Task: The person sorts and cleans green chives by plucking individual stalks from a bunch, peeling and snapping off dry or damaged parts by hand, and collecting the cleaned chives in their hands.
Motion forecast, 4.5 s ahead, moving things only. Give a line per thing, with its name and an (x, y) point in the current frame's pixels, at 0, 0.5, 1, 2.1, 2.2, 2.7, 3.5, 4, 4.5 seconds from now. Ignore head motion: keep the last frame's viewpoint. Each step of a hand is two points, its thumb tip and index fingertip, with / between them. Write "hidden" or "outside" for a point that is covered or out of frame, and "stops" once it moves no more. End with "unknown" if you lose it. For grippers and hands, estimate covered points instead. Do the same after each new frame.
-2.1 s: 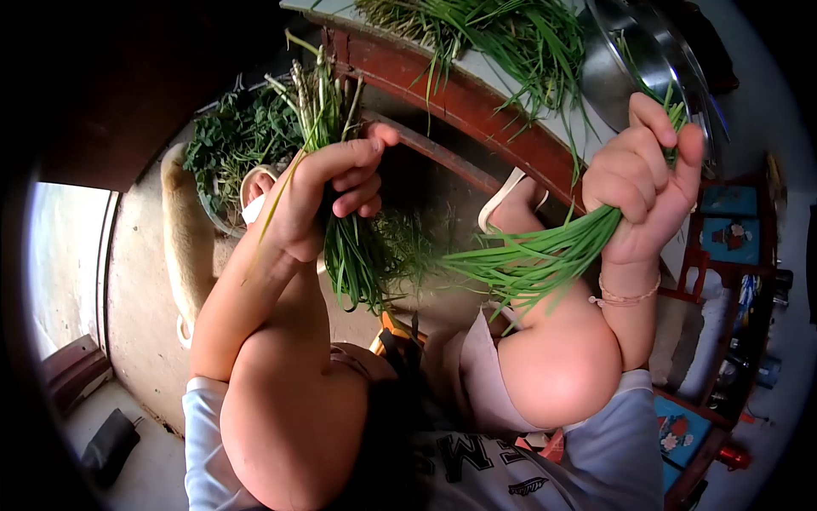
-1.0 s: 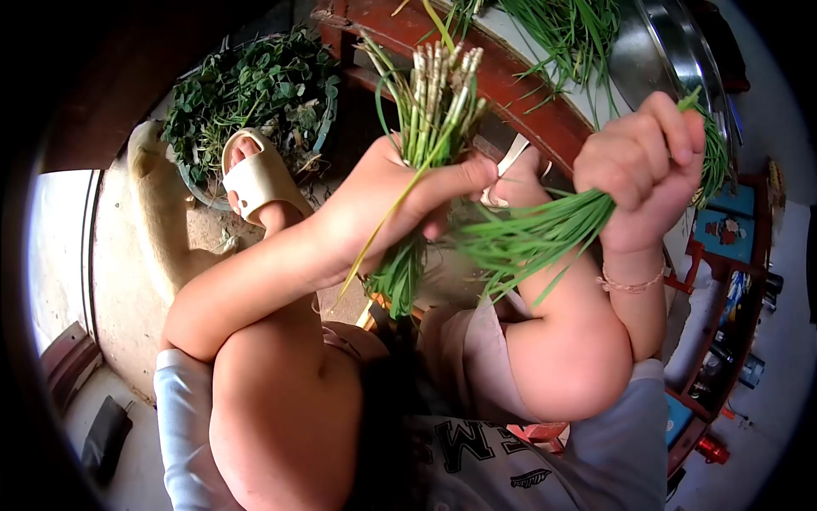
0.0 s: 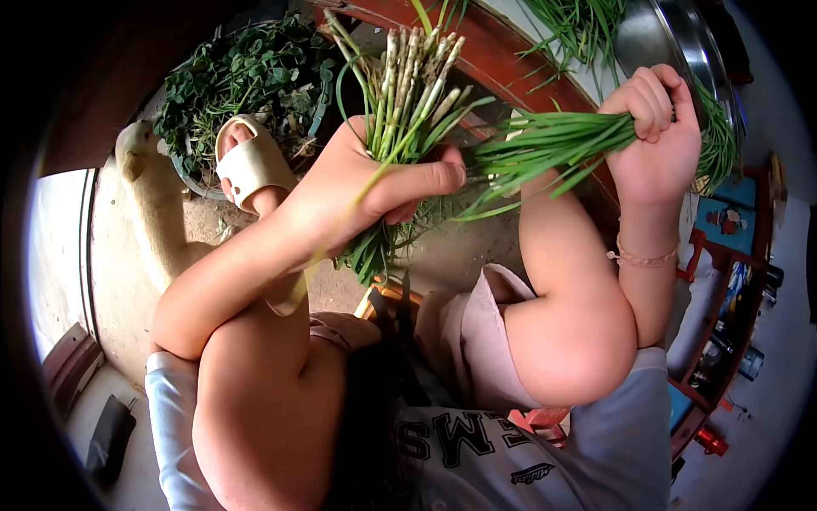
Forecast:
bunch of chives with dirty root ends: (396, 151) (413, 156) (423, 161) (423, 166) (426, 166) (481, 154) (539, 222) (509, 132) (614, 316)
bunch of clean green chives: (581, 135) (585, 127) (580, 128) (563, 130) (562, 130) (640, 190) (723, 289) (717, 162) (618, 107)
left hand: (461, 170)/(457, 170) (465, 180)/(463, 172) (471, 199)/(470, 184) (464, 201)/(462, 186) (461, 197)/(463, 185) (510, 173)/(510, 158) (565, 210)/(569, 198) (553, 106)/(544, 102) (677, 275)/(649, 254)

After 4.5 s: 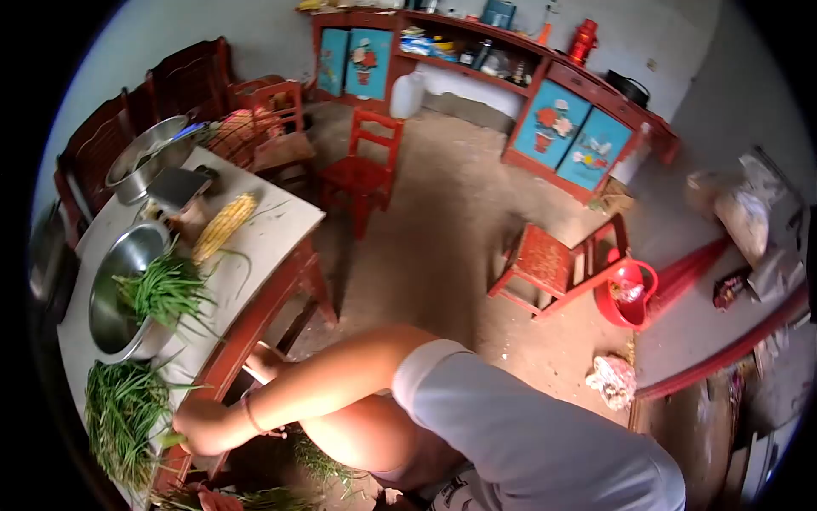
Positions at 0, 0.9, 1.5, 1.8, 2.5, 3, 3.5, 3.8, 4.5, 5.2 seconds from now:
bunch of chives with dirty root ends: (230, 500) (252, 462) outside outside outside outside outside outside hidden outside
bunch of clean green chives: (171, 438) (267, 475) (237, 421) outside outside outside outside (178, 494) (183, 496) outside
single chive stalk: hidden hidden hidden hidden outside outside outside outside (189, 508) hidden
left hand: (197, 485)/(202, 484) (263, 476)/(252, 468) outside outside outside outside unknown
right hand: (192, 439)/(202, 438) (254, 478)/(254, 474) (246, 490)/(247, 487) outside outside outside (158, 510)/(167, 510) (131, 469)/(144, 474) (132, 471)/(145, 479) outside

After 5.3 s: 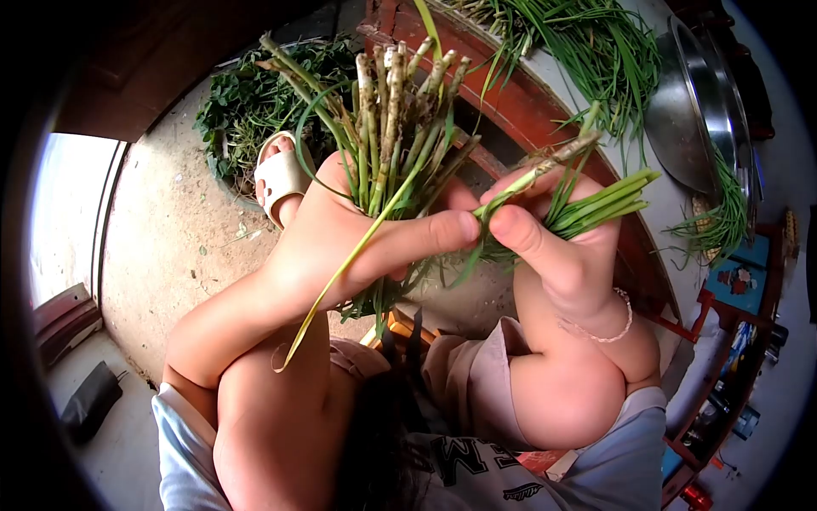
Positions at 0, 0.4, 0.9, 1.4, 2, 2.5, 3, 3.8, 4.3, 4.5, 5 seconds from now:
bunch of chives with dirty root ends: (383, 185) (383, 186) (358, 184) (351, 177) (351, 185) (351, 183) (345, 180) (338, 180) (325, 170) (349, 174) (402, 181)
bunch of clean green chives: (574, 217) (582, 219) (599, 204) (595, 199) (561, 218) (591, 206) (576, 199) (610, 154) (549, 183) (566, 178) (567, 185)
single chive stalk: (492, 204) (494, 203) (461, 179) (456, 181) (469, 194) (466, 193) (456, 173) (439, 175) (434, 150) (457, 156) (564, 147)
left hand: (470, 232)/(458, 209) (471, 217)/(458, 207) (429, 192)/(425, 205) (443, 197)/(422, 187) (446, 219)/(417, 206) (435, 208)/(416, 209) (433, 196)/(419, 197) (405, 199)/(396, 205) (395, 171)/(398, 186) (427, 171)/(426, 186) (487, 186)/(479, 192)
right hand: (493, 217)/(499, 204) (503, 208)/(522, 199) (614, 146)/(614, 144) (541, 168)/(546, 151) (484, 186)/(486, 182) (541, 165)/(544, 174) (506, 163)/(521, 149) (578, 99)/(588, 132) (512, 140)/(521, 185) (509, 164)/(504, 185) (551, 148)/(513, 184)

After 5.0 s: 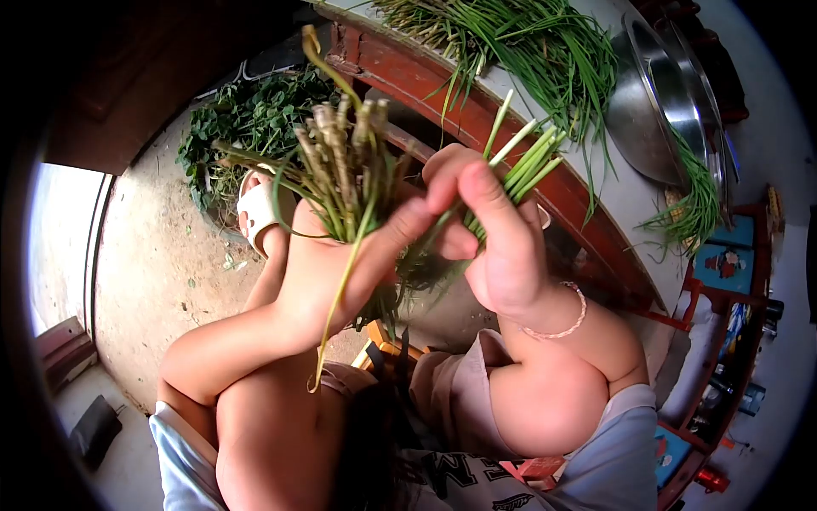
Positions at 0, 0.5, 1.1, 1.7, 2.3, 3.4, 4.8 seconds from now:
bunch of chives with dirty root ends: (352, 211) (279, 213) (285, 222) (308, 201) (308, 201) (231, 211) (270, 225)
bunch of clean green chives: (498, 198) (437, 271) (408, 292) (412, 294) (410, 285) (501, 242) (591, 288)
single chive stalk: (492, 164) (416, 224) hidden hidden hidden hidden hidden
left hand: (426, 208)/(424, 213) (359, 207)/(370, 179) (365, 236)/(361, 199) (389, 220)/(387, 183) (402, 221)/(408, 145) (214, 136)/(246, 128) (277, 146)/(294, 164)
right hand: (477, 166)/(449, 204) (423, 246)/(422, 309) (386, 305)/(349, 360) (410, 335)/(321, 344) (395, 328)/(351, 389) (635, 136)/(578, 48) (732, 196)/(742, 203)

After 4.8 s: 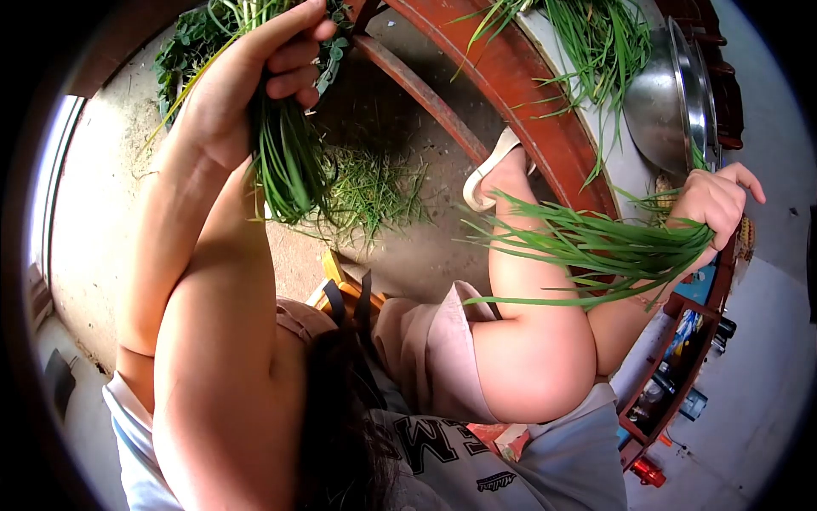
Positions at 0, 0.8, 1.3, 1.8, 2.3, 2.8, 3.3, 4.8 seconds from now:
bunch of chives with dirty root ends: (274, 102) (465, 158) (411, 151) (384, 147) (383, 118) (339, 83) (373, 98) (339, 72)
bunch of clean green chives: (613, 245) (579, 241) (573, 166) (557, 167) (580, 148) (587, 141) (586, 142) (584, 149)
single chive stalk: hidden hidden hidden hidden hidden (474, 133) (493, 144) (460, 94)
left hand: (317, 8)/(332, 31) (518, 195)/(521, 189) (475, 171)/(487, 202) (418, 204)/(453, 175) (481, 174)/(463, 164) (393, 38)/(393, 92) (461, 173)/(458, 117) (419, 113)/(412, 92)
right hand: (753, 197)/(760, 205) (733, 140)/(745, 167) (724, 162)/(722, 162) (718, 172)/(717, 176) (567, 91)/(549, 74) (583, 78)/(571, 87) (563, 75)/(569, 113) (614, 81)/(584, 76)

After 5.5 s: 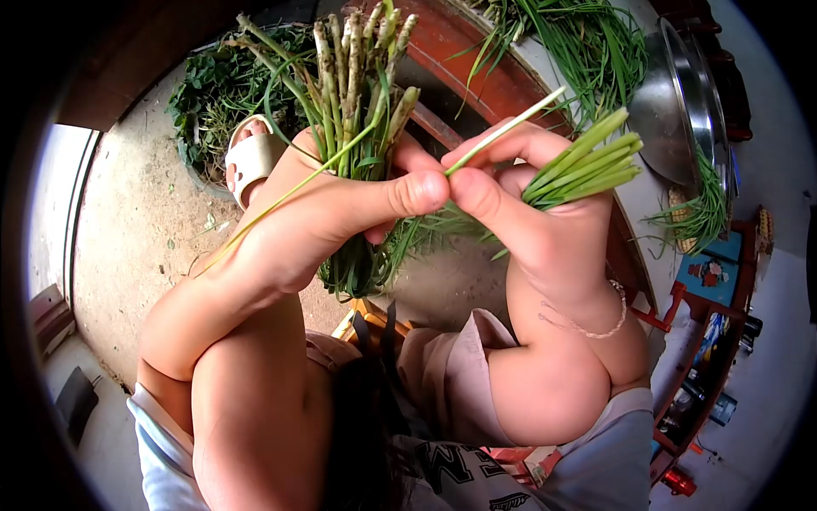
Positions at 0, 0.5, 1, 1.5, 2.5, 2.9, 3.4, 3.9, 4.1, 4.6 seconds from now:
bunch of chives with dirty root ends: (355, 160) (343, 151) (341, 151) (356, 166) (335, 158) (351, 162) (349, 168) (340, 166) (344, 157) (387, 157)
bunch of clean green chives: (549, 189) (579, 178) (570, 171) (545, 191) (508, 174) (569, 159) (578, 168) (579, 154) (538, 153) (531, 163)
single chive stalk: (462, 161) (460, 156) (445, 145) (461, 175) (448, 153) (469, 163) (470, 166) (463, 164) (467, 154) (517, 135)
left hand: (454, 187)/(427, 181) (431, 177)/(413, 175) (418, 162)/(413, 171) (439, 201)/(433, 191) (420, 190)/(413, 177) (447, 203)/(428, 180) (449, 201)/(429, 172) (433, 209)/(420, 185) (443, 199)/(430, 164) (476, 188)/(480, 138)
right hand: (464, 185)/(464, 164) (519, 140)/(518, 146) (493, 156)/(507, 142) (467, 172)/(467, 177) (446, 184)/(442, 185) (501, 144)/(475, 137) (510, 147)/(465, 152) (565, 106)/(543, 178) (482, 136)/(462, 141) (474, 130)/(430, 120)

